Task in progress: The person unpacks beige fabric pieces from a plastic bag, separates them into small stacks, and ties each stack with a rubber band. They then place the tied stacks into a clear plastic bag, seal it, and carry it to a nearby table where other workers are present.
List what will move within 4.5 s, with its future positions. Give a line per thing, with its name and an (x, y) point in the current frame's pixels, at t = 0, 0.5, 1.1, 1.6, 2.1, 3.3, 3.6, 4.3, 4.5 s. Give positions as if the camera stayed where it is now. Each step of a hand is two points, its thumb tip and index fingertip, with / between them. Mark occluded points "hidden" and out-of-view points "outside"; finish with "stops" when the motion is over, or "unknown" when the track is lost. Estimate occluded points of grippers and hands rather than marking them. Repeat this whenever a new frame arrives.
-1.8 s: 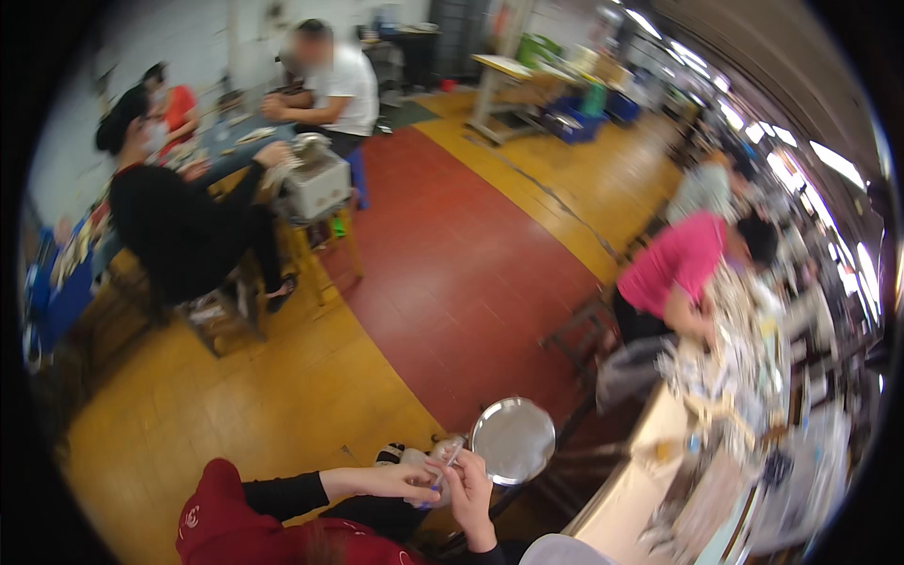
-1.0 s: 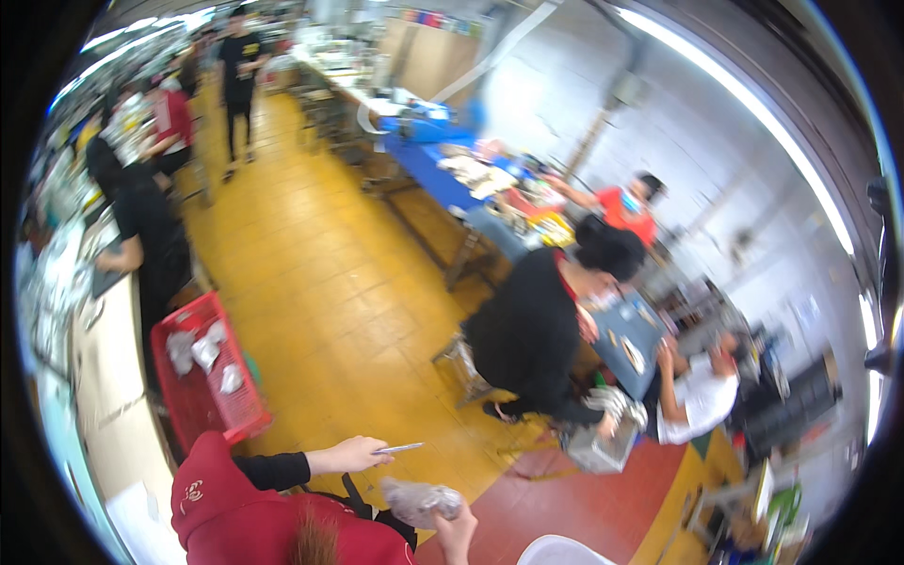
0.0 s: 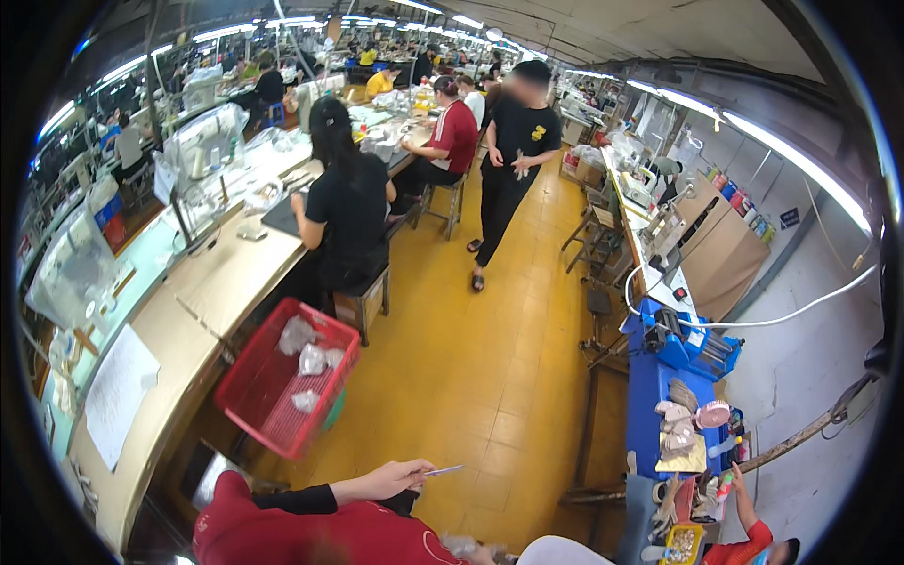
clear plastic bag of beige fabric pieces: (463, 547) (539, 393) (579, 264) (572, 228) (567, 203) (536, 117) (545, 109) (539, 104) (536, 103)
slim pen: (441, 470) (581, 348) (560, 219) (572, 172) (539, 146) (519, 116) (522, 114) (529, 110) hidden
left hand: (429, 480)/(436, 474) (563, 349)/(569, 347) (555, 220)/(558, 221) (566, 171)/(568, 173) (539, 147)/(538, 148) (522, 116)/(522, 118) (538, 114)/(537, 119) (531, 111)/(533, 113) (528, 108)/(531, 110)
right hand: (468, 542)/(477, 530) (578, 423)/(590, 426) (576, 283)/(585, 279) (552, 280)/(557, 283) (564, 206)/(568, 205) (547, 118)/(546, 119) (554, 109)/(550, 111) (546, 96)/(544, 96) (544, 96)/(542, 96)

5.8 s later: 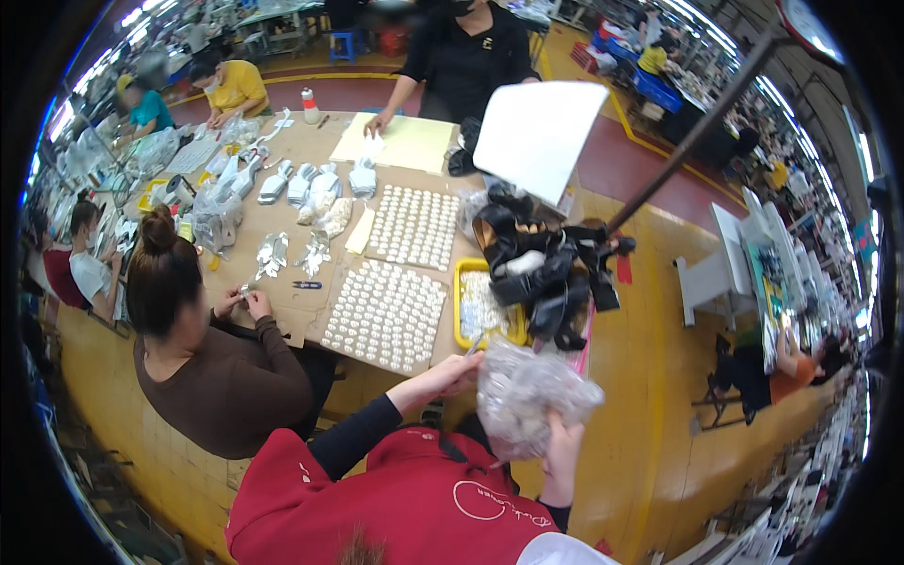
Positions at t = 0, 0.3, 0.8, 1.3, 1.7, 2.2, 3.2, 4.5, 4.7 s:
clear plastic bag of beige fabric pieces: (530, 397) (614, 344) (642, 275) (615, 211) (497, 219) (506, 211) stops
slim pen: hidden hidden hidden hidden (555, 272) (461, 303) (473, 312) hidden hidden
left hand: (479, 355)/(481, 382) (482, 281)/(492, 286) (496, 225)/(472, 221) (556, 260)/(554, 241) (552, 281)/(549, 261) (466, 310)/(464, 300) (471, 326)/(479, 332) (404, 425)/(408, 433) (403, 421)/(402, 424)
right hand: (548, 410)/(554, 394) (633, 349)/(641, 335) (661, 280)/(663, 269) (634, 214)/(634, 202) (523, 221)/(518, 218) (534, 216)/(537, 202) (478, 308)/(466, 305) (479, 334)/(468, 322) (477, 334)/(466, 321)

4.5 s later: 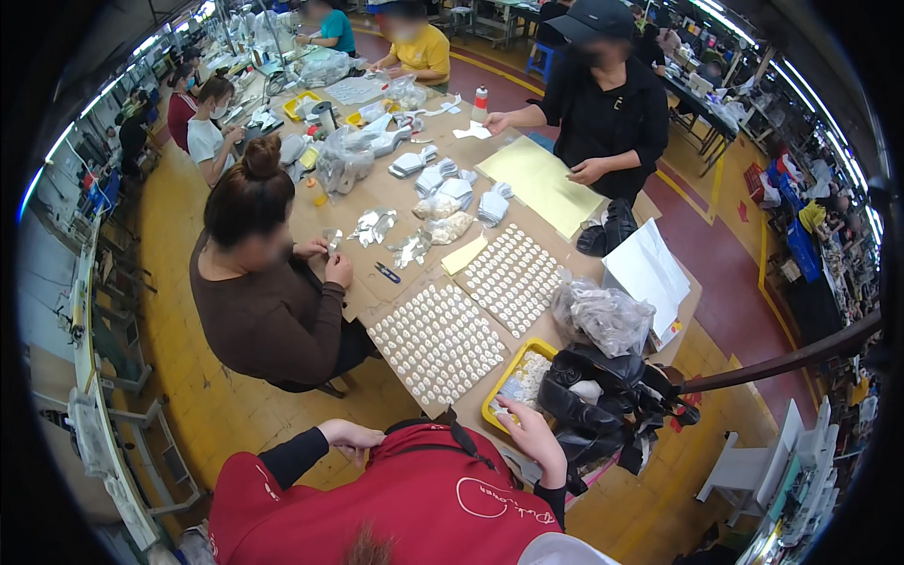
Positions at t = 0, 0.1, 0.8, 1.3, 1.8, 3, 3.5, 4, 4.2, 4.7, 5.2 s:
left hand: (387, 440)/(387, 446) (389, 436)/(389, 435) (399, 426)/(410, 429) (411, 419)/(413, 418) (405, 420)/(400, 417) (414, 422)/(412, 413) (420, 416)/(423, 408) (427, 416)/(425, 405) (423, 416)/(426, 407) (417, 419)/(424, 409) (411, 237)/(406, 207)
right hand: (500, 418)/(500, 400) (498, 416)/(498, 397) (494, 424)/(493, 405) (495, 427)/(494, 407) (495, 429)/(494, 409) (494, 433)/(493, 414) (496, 425)/(495, 407) (496, 427)/(495, 406) (496, 430)/(495, 410) stops

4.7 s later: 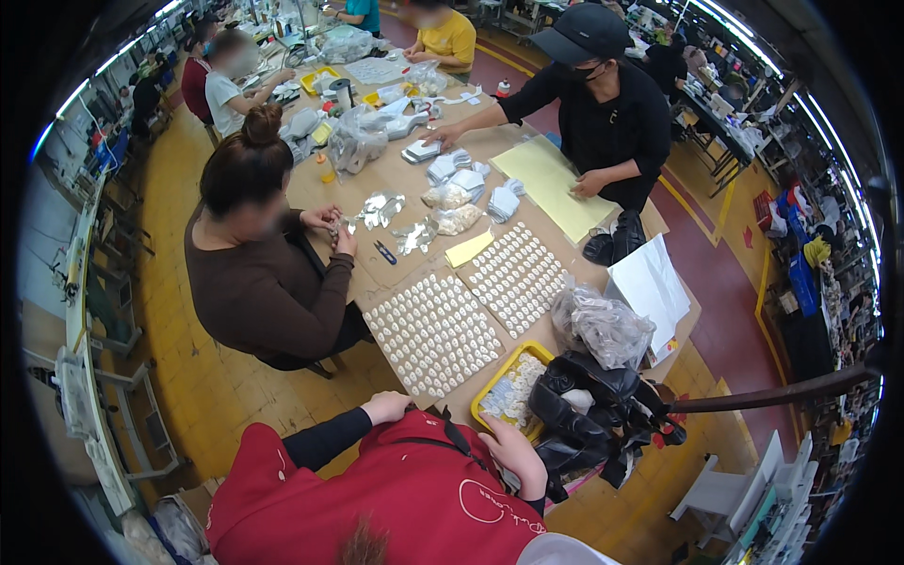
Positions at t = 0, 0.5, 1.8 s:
left hand: (404, 414)/(412, 404) (417, 229)/(416, 198) (351, 431)/(349, 429)
right hand: (480, 436)/(482, 415) (485, 440)/(489, 418) (492, 365)/(487, 338)

